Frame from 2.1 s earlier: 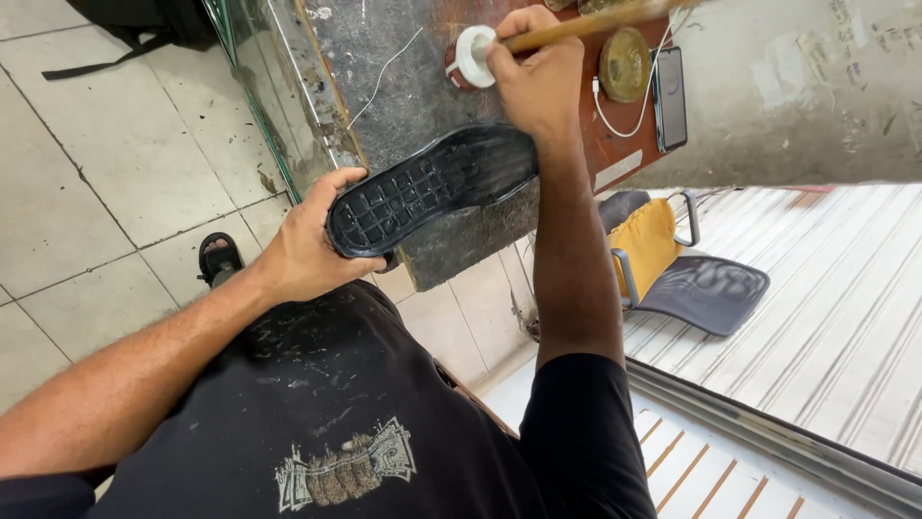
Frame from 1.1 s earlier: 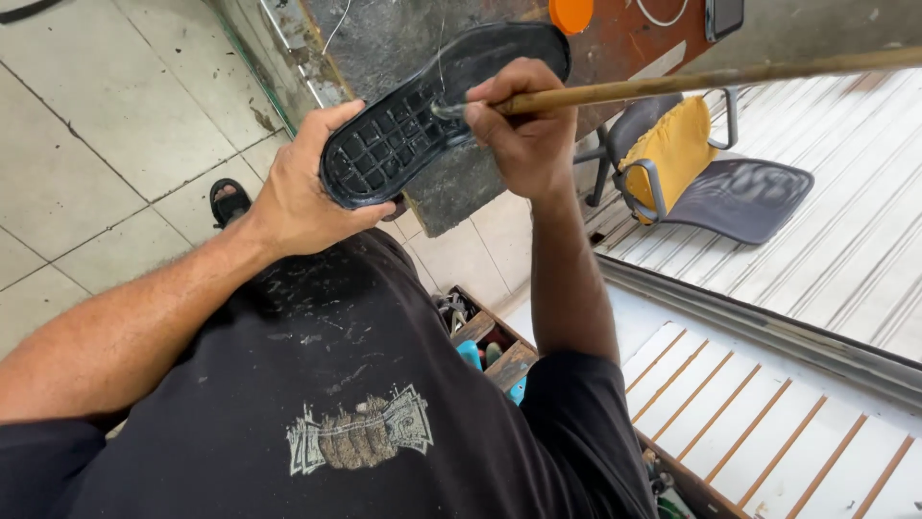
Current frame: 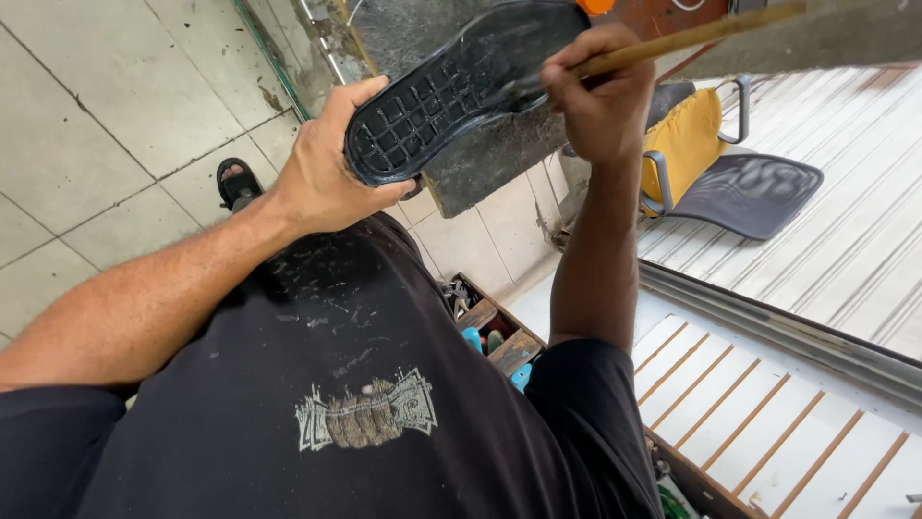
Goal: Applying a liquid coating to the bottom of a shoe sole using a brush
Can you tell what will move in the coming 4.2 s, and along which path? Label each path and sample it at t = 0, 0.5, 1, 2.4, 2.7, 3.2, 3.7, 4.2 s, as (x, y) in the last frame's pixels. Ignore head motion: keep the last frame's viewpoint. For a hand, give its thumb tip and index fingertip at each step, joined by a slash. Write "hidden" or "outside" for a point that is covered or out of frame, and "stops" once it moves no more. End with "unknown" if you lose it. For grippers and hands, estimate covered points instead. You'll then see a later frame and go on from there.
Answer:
long wooden-handled brush: (663, 46) (620, 116) (608, 97) (561, 136) (578, 250) (617, 181) (623, 251) outside
left hand: (411, 187)/(380, 77) (413, 186)/(380, 77) (413, 183)/(381, 74) (413, 178)/(377, 73) (417, 174)/(383, 65) (418, 174)/(386, 67) (416, 176)/(383, 67) (397, 202)/(372, 81)
right hand: (545, 63)/(567, 65) (424, 134)/(445, 133) (434, 138)/(449, 135) (463, 101)/(473, 105) (493, 126)/(503, 139) (502, 79)/(512, 92) (451, 171)/(466, 181) outside

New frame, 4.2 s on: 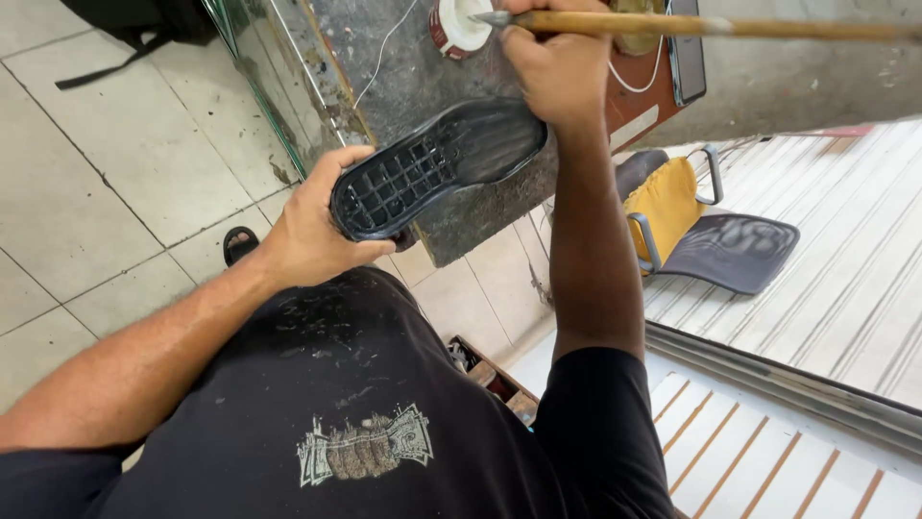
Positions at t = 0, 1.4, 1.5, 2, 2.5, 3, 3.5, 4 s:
black rubber shoe sole: (439, 163) (427, 160) (421, 159) (420, 154) (423, 151) (415, 155) (427, 148) (425, 150)
long wooden-handled brush: (699, 26) (595, 216) (561, 250) (623, 176) (634, 162) (588, 179) (621, 186) (571, 154)
left hand: (391, 252)/(372, 152) (384, 237)/(365, 144) (385, 237)/(365, 145) (375, 222)/(356, 135) (375, 219)/(358, 134) (380, 218)/(360, 132) (375, 224)/(361, 132) (380, 231)/(367, 130)
right hand: (510, 23)/(510, 14) (460, 134)/(469, 140) (424, 163)/(429, 176) (483, 114)/(490, 123) (491, 106)/(496, 118) (434, 138)/(444, 153) (519, 85)/(516, 96) (457, 133)/(470, 144)

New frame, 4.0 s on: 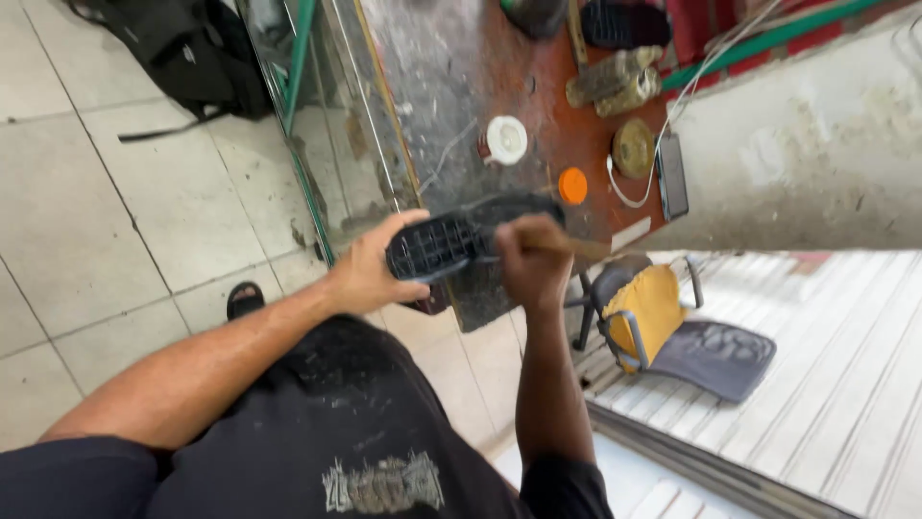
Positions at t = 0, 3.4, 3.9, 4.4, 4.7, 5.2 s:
black rubber shoe sole: (473, 235) hidden hidden hidden hidden outside
long wooden-handled brush: (591, 251) (581, 315) (568, 324) (567, 325) (560, 323) (540, 321)
dark shoe with striped side: (536, 14) (536, 14) (544, 20) (552, 25) (560, 9) outside
right hand: (501, 226)/(510, 235) (516, 299)/(519, 291) (502, 312)/(510, 308) (500, 309)/(508, 303) stops

